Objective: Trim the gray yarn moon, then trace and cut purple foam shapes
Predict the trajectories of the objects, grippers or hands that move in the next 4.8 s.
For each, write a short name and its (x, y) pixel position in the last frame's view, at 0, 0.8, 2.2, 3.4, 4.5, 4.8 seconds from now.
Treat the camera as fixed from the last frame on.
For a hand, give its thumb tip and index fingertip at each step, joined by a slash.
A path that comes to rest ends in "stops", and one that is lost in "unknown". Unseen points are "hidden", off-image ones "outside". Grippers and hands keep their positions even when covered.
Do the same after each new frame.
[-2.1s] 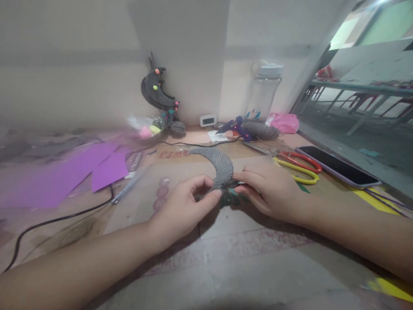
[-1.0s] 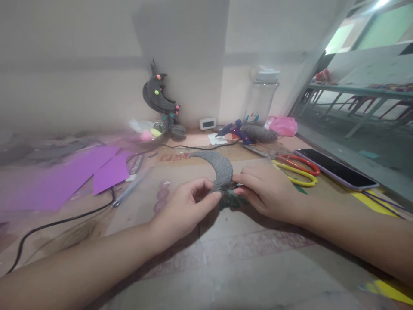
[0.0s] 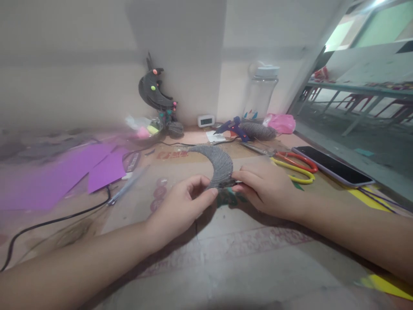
gray yarn crescent moon: (222, 164) (223, 165) (221, 166) (227, 173) (228, 175) (220, 166)
small black thread snips: (232, 183) (233, 184) (232, 184) (243, 170) (246, 170) (239, 173)
left hand: (218, 189)/(211, 197) (218, 192)/(212, 200) (218, 192)/(211, 200) (224, 198)/(216, 206) (228, 202)/(225, 204) (219, 191)/(215, 202)
right hand: (234, 184)/(231, 182) (234, 187)/(231, 183) (232, 190)/(230, 182) (229, 175)/(237, 185) (227, 176)/(246, 188) (237, 181)/(230, 176)

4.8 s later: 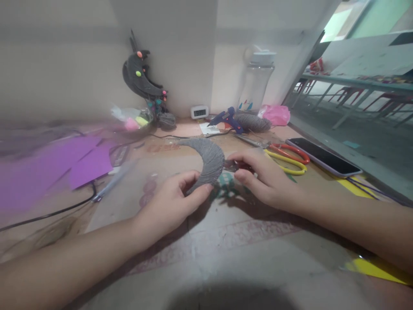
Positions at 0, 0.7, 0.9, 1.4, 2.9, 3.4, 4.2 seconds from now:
small black thread snips: (232, 165) (226, 177) (228, 178) (225, 179) stops
right hand: (230, 173)/(223, 168) (227, 179)/(221, 173) (227, 180)/(222, 174) (227, 182)/(223, 176) (226, 186)/(223, 180) stops

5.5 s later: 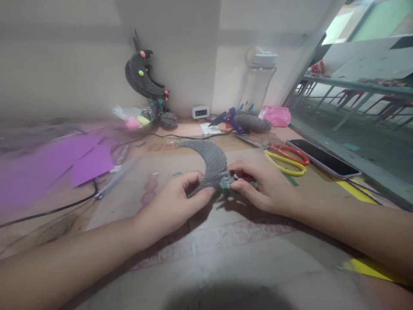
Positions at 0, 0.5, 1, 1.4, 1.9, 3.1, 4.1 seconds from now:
gray yarn crescent moon: (216, 160) (221, 170) (220, 175) (225, 168) (225, 168) (226, 163) (225, 163)
small black thread snips: (233, 177) (239, 163) (236, 163) (243, 158) (243, 159) (248, 163) (245, 162)
left hand: (212, 189)/(208, 199) (219, 196)/(212, 202) (222, 199)/(210, 204) (208, 176)/(212, 199) (215, 187)/(208, 204) (214, 184)/(212, 199) (215, 192)/(209, 199)
right hand: (228, 183)/(224, 178) (225, 169)/(242, 179) (223, 173)/(246, 183) (229, 170)/(249, 178) (229, 168)/(245, 176) (232, 168)/(240, 178) (230, 165)/(231, 175)

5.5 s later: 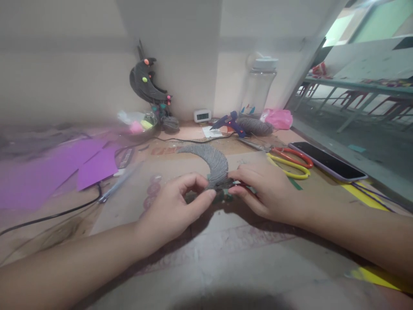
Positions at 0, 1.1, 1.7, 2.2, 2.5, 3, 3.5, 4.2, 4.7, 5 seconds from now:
gray yarn crescent moon: (218, 164) (219, 168) (219, 165) (218, 168) (222, 163) (227, 172) (224, 173) (229, 165) (228, 169) (227, 162)
small black thread snips: (228, 183) (229, 184) (230, 184) (229, 185) (231, 185) (242, 165) (242, 168) (249, 164) (246, 168) (246, 168)
left hand: (212, 191)/(208, 198) (212, 193)/(207, 200) (213, 192)/(208, 200) (215, 194)/(207, 201) (214, 192)/(209, 200) (220, 198)/(217, 205) (217, 190)/(213, 214) (215, 189)/(214, 190) (219, 194)/(217, 195) (214, 182)/(211, 185)
right hand: (230, 187)/(228, 184) (231, 188)/(228, 183) (229, 189)/(229, 183) (230, 189)/(227, 184) (231, 188)/(230, 186) (227, 168)/(231, 175) (222, 173)/(240, 186) (230, 169)/(245, 183) (228, 176)/(244, 186) (226, 171)/(232, 179)

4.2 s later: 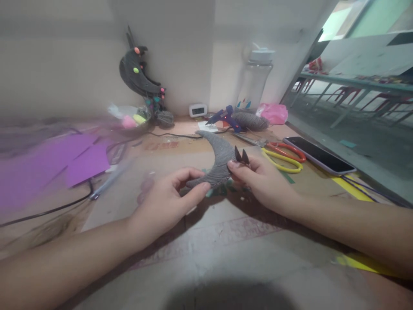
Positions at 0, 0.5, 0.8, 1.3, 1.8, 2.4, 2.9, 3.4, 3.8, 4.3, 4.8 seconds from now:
gray yarn crescent moon: (223, 159) (222, 163) (221, 157) (216, 163) (212, 166) (212, 162) (210, 162) (192, 148) (176, 139) hidden hidden
small black thread snips: (243, 158) (240, 162) (240, 162) (234, 171) (234, 168) (231, 168) (230, 169) (229, 158) (217, 168) (188, 189) (275, 193)
left hand: (209, 183)/(208, 185) (213, 188)/(211, 190) (208, 177)/(206, 180) (209, 181)/(207, 196) (213, 192)/(204, 198) (213, 186)/(205, 198) (212, 184)/(207, 197) (195, 161)/(191, 178) (182, 149)/(181, 164) unknown
right hand: (224, 163)/(239, 177) (221, 170)/(238, 180) (220, 166)/(226, 174) (218, 178)/(223, 185) (218, 176)/(229, 186) (218, 173)/(224, 183) (218, 174)/(227, 182) (222, 173)/(232, 189) (209, 187)/(220, 197) (187, 204)/(208, 213) (265, 195)/(269, 225)

